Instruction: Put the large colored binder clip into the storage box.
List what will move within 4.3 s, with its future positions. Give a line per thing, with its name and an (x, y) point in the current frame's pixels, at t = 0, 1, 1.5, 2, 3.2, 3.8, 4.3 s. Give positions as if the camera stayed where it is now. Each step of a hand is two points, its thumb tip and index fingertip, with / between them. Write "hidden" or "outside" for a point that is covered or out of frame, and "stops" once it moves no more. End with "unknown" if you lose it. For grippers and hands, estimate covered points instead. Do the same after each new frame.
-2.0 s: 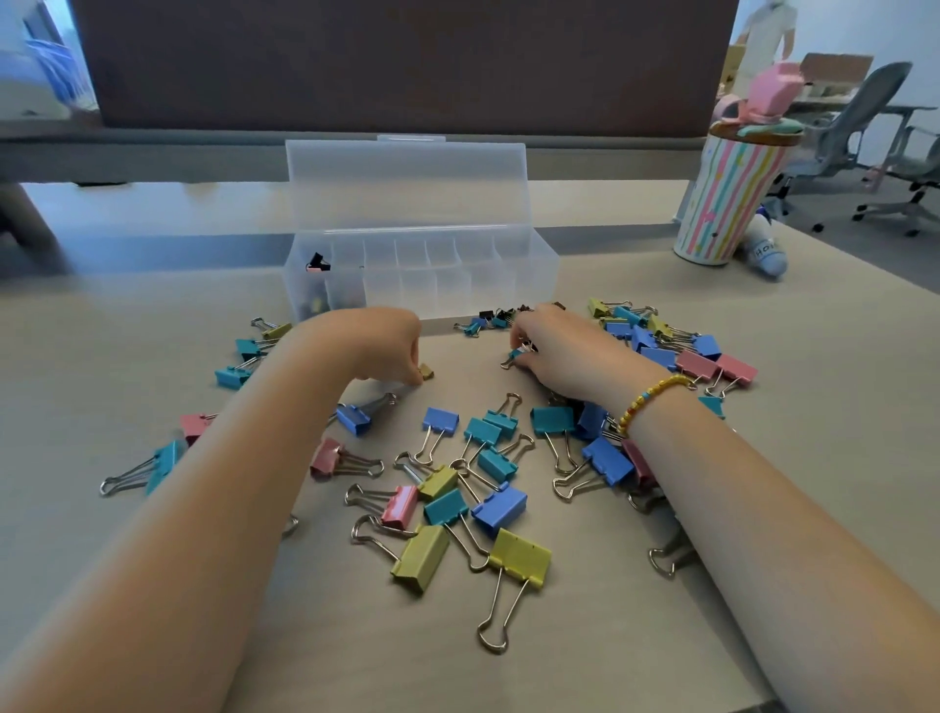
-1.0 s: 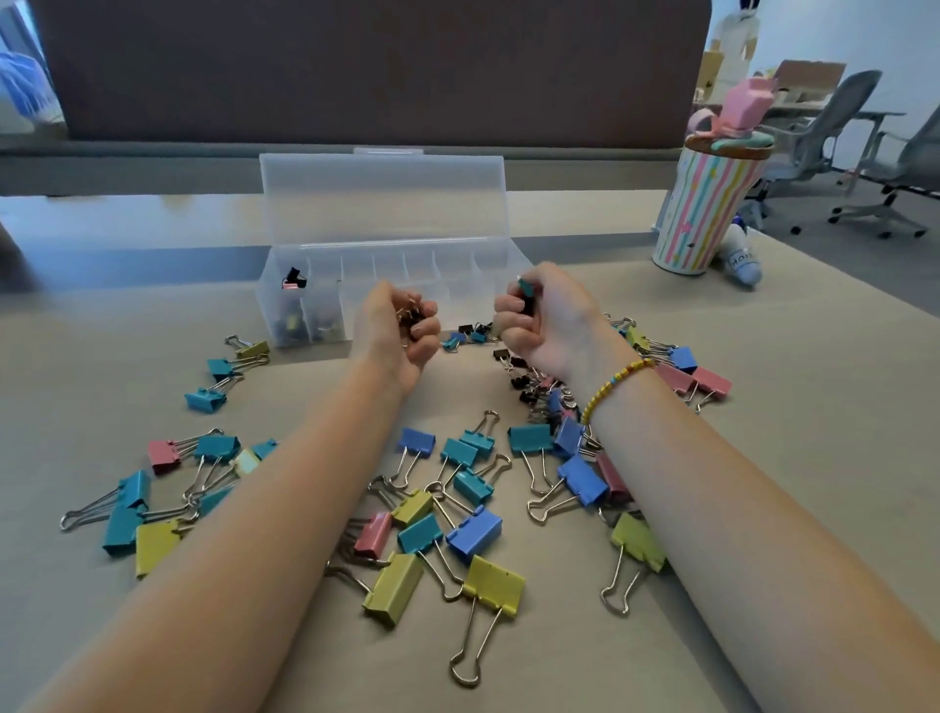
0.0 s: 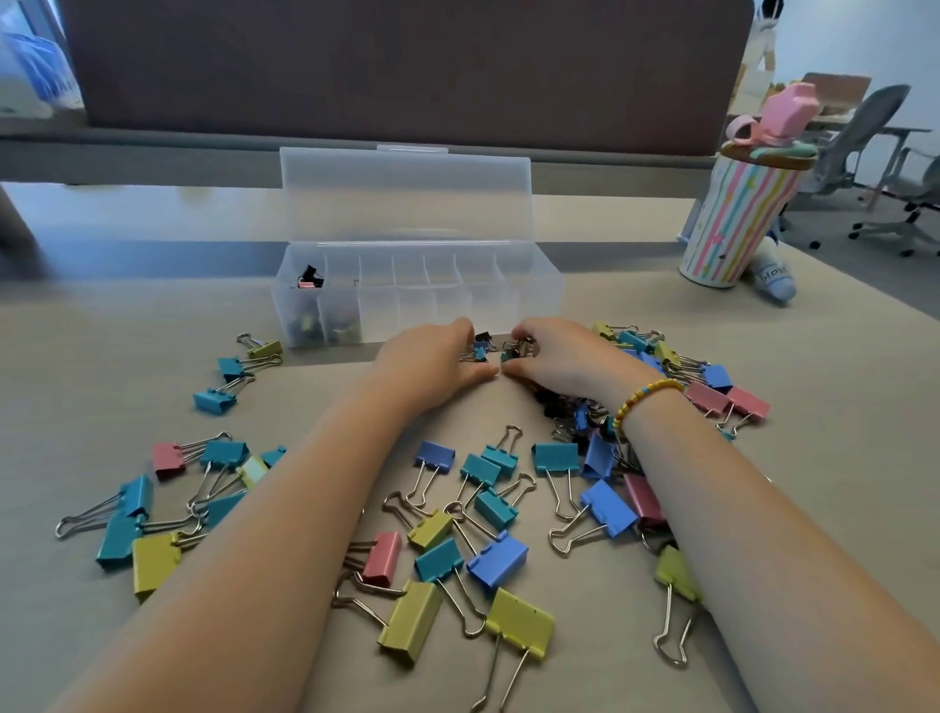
handful of small black and teal binder clips: hidden (532, 311) (577, 306) hidden hidden hidden (534, 336)
left hand: (500, 362)/(467, 332) (467, 306)/(460, 327) (469, 307)/(493, 303) (486, 338)/(484, 334) (481, 378)/(463, 370) (509, 346)/(513, 364) (462, 292)/(472, 315)
right hand: (496, 357)/(507, 328) (536, 310)/(541, 331) (563, 280)/(561, 299) (518, 327)/(490, 322) (514, 325)/(518, 325) (525, 358)/(520, 358) (548, 336)/(523, 322)

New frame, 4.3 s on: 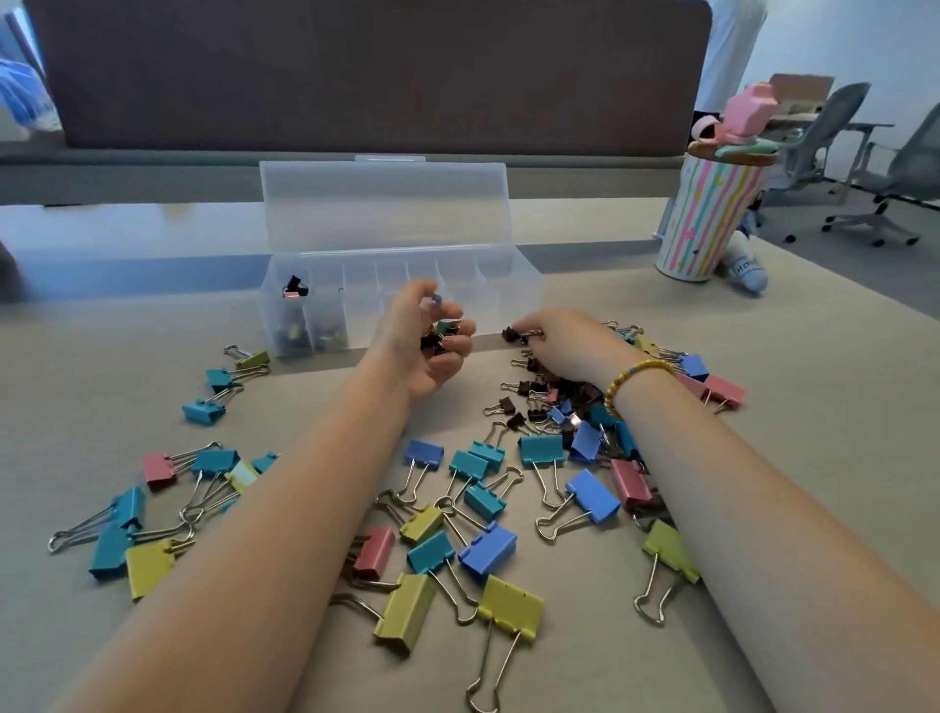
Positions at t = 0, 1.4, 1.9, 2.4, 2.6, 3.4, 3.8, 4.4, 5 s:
handful of small binder clips: (439, 332) hidden hidden hidden (481, 341) hidden hidden hidden hidden
handful of small black and teal binder clips: (517, 335) hidden hidden (586, 338) (608, 336) hidden hidden hidden hidden
left hand: (444, 294)/(454, 316) (468, 401)/(462, 393) (506, 412)/(487, 394) (518, 373)/(512, 393) (503, 323)/(498, 324) (538, 351)/(534, 363) (560, 416)/(537, 401) (524, 375)/(500, 352) (521, 397)/(509, 348)
right hand: (530, 334)/(506, 322) (511, 394)/(516, 381) (534, 321)/(540, 348) (552, 305)/(564, 319) (577, 303)/(587, 315) (543, 386)/(566, 437) (577, 371)/(583, 383) (558, 395)/(564, 377) (521, 391)/(518, 353)

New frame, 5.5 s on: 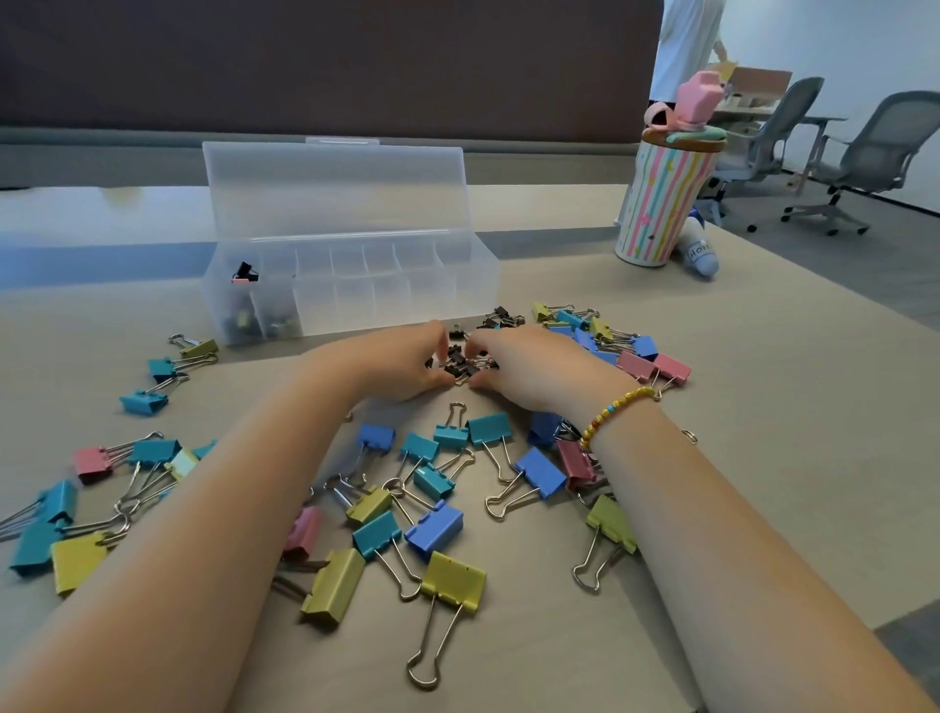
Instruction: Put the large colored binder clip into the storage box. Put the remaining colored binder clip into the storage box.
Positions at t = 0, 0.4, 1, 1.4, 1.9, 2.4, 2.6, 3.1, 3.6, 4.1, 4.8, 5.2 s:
handful of small binder clips: hidden hidden hidden hidden (407, 318) hidden hidden hidden (420, 300) (323, 271) (196, 205) (230, 231)
handful of small black and teal binder clips: hidden hidden (525, 318) (529, 317) (540, 321) hidden hidden hidden (511, 320) (430, 258) (282, 250) (277, 282)
left hand: (456, 376)/(448, 353) (451, 365)/(446, 352) (471, 350)/(448, 347) (470, 353)/(454, 373) (422, 300)/(431, 297) (448, 333)/(449, 317) (449, 352)/(448, 340) (455, 362)/(430, 378) (445, 284)/(435, 281) (342, 217)/(350, 248) (197, 196)/(201, 191) (207, 194)/(220, 189)
right hand: (466, 371)/(461, 345) (469, 371)/(478, 353) (508, 300)/(527, 316) (505, 295)/(515, 303) (517, 298)/(508, 290) (499, 329)/(487, 322) (488, 341)/(483, 339) (474, 368)/(485, 380) (495, 313)/(508, 323) (400, 204)/(404, 233) (278, 221)/(262, 217) (284, 211)/(260, 221)

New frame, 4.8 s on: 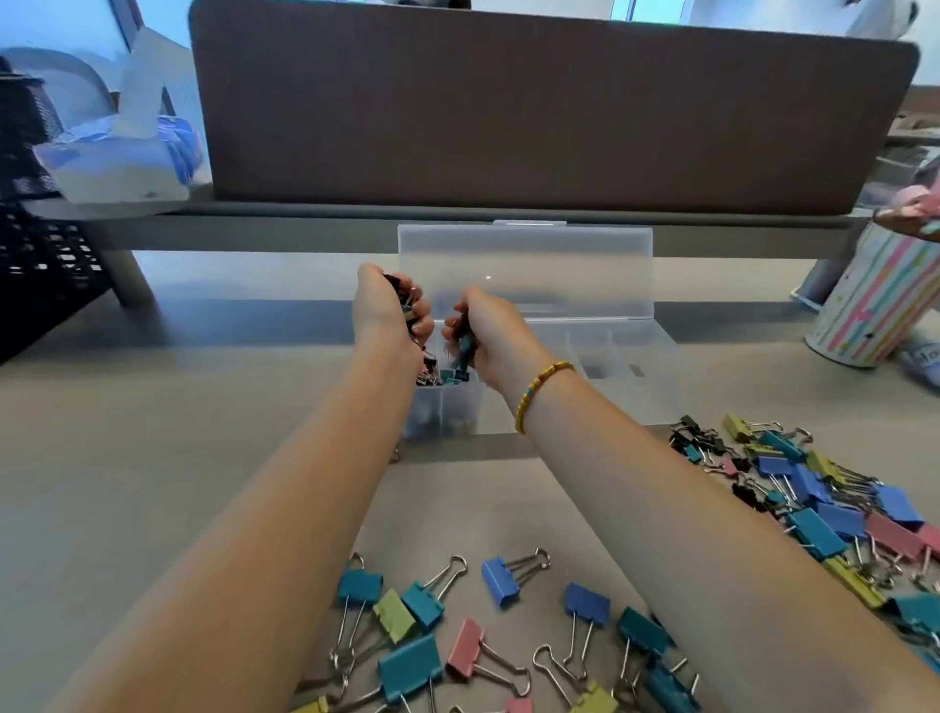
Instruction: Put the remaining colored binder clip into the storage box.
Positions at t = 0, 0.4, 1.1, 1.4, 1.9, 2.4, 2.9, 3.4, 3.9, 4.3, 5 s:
handful of small binder clips: (404, 306) (426, 328) (428, 370) stops
handful of small black and teal binder clips: (464, 341) (456, 372) stops
small blue binder clip: hidden hidden hidden hidden hidden (712, 528) (712, 528) (733, 525) (776, 574) stops
left hand: (396, 287)/(406, 289) (401, 282)/(419, 283) (456, 301)/(479, 310) (441, 356)/(440, 347) (435, 337)/(429, 333) (637, 359)/(638, 356) (709, 546)/(694, 454) (700, 495)/(680, 435) (659, 493)/(660, 443) (673, 456)/(720, 418) (667, 469)/(708, 429)
right hand: (464, 312)/(454, 312) (470, 300)/(444, 308) (515, 302)/(493, 294) (500, 329)/(470, 325) (480, 358)/(450, 367) (717, 372)/(663, 364) (752, 493)/(760, 500) (779, 461)/(772, 471) (805, 474)/(729, 463) (820, 470)/(745, 454) (741, 464)/(689, 433)

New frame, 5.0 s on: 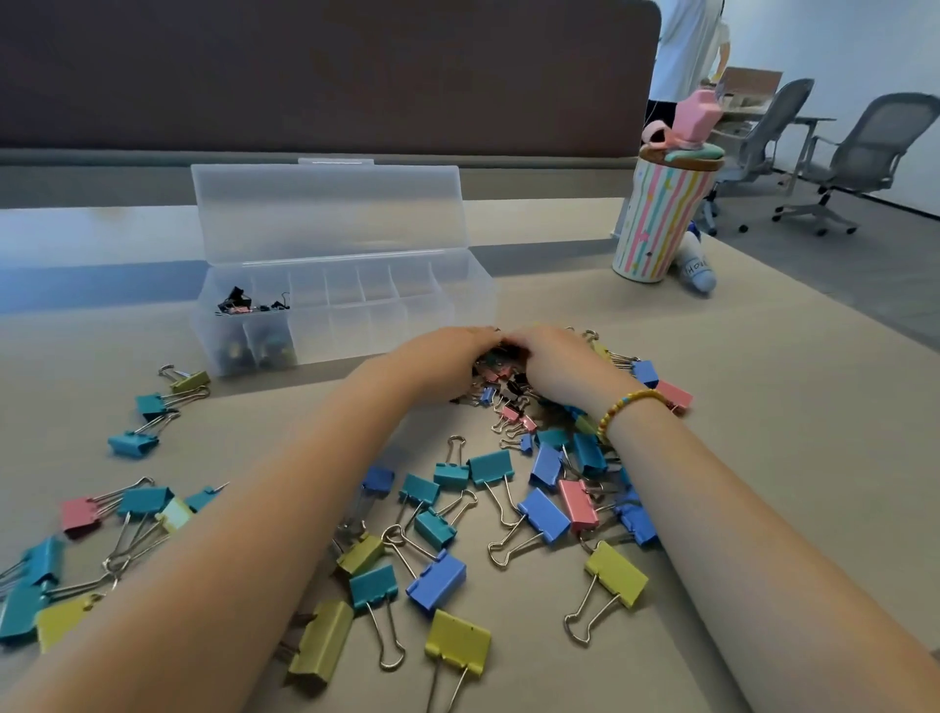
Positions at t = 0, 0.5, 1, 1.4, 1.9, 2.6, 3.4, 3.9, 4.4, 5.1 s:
bunch of small mixed binder clips: hidden hidden hidden (455, 373) (455, 376) (442, 374) (424, 352) (443, 373) hidden hidden
bunch of small mixed binder clips: hidden (507, 374) (507, 374) (499, 378) (488, 375) (476, 378) (490, 365) (499, 356) (502, 350) (507, 342)
small blue binder clip: (486, 395) (486, 395) (486, 395) (471, 416) (444, 403) stops
left hand: (470, 370)/(507, 334) (458, 391)/(464, 344) (454, 400)/(460, 351) (468, 408)/(464, 347) (457, 389)/(458, 364) (442, 382)/(445, 364) (430, 360)/(436, 349) (452, 380)/(433, 372) (431, 332)/(428, 359) (399, 308)/(394, 342)
right hand: (528, 356)/(493, 340) (517, 360)/(497, 326) (532, 341)/(494, 338) (471, 414)/(481, 336) (462, 395)/(467, 356) (452, 393)/(454, 357) (483, 344)/(469, 342) (486, 345)/(466, 339) (454, 369)/(474, 360) (485, 319)/(480, 333)

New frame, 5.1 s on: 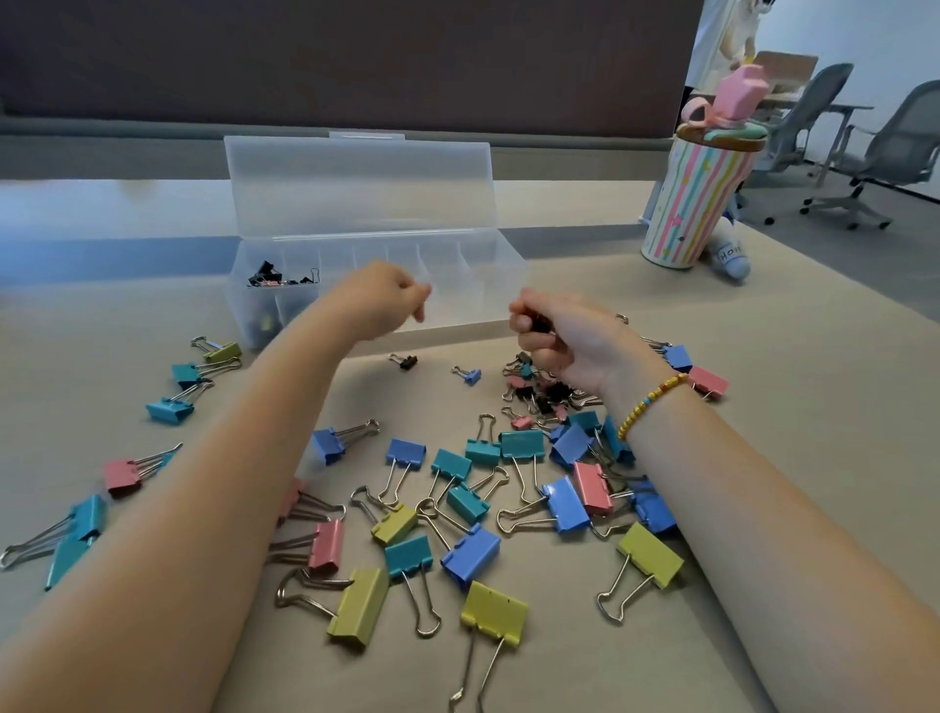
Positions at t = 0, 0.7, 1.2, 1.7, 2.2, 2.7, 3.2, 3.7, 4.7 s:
bunch of small mixed binder clips: (539, 322) (556, 318) (568, 314) hidden hidden hidden hidden hidden hidden
small black binder clip: (405, 362) (428, 359) (479, 289) hidden hidden hidden hidden hidden hidden
small blue binder clip: (470, 376) (526, 339) (567, 312) hidden hidden hidden hidden hidden hidden
left hand: (431, 285)/(425, 319) (432, 360)/(409, 364) (476, 290)/(483, 291) (535, 415)/(489, 390) (515, 361)/(487, 345) (503, 382)/(488, 346) (499, 375)/(493, 331) (493, 371)/(477, 348) (475, 362)/(459, 368)
right hand: (518, 297)/(512, 311) (463, 338)/(478, 347) (557, 271)/(557, 295) (536, 398)/(549, 378) (524, 368)/(542, 348) (527, 412)/(546, 387) (525, 378)/(539, 333) (511, 367)/(528, 343) (511, 357)/(514, 349)

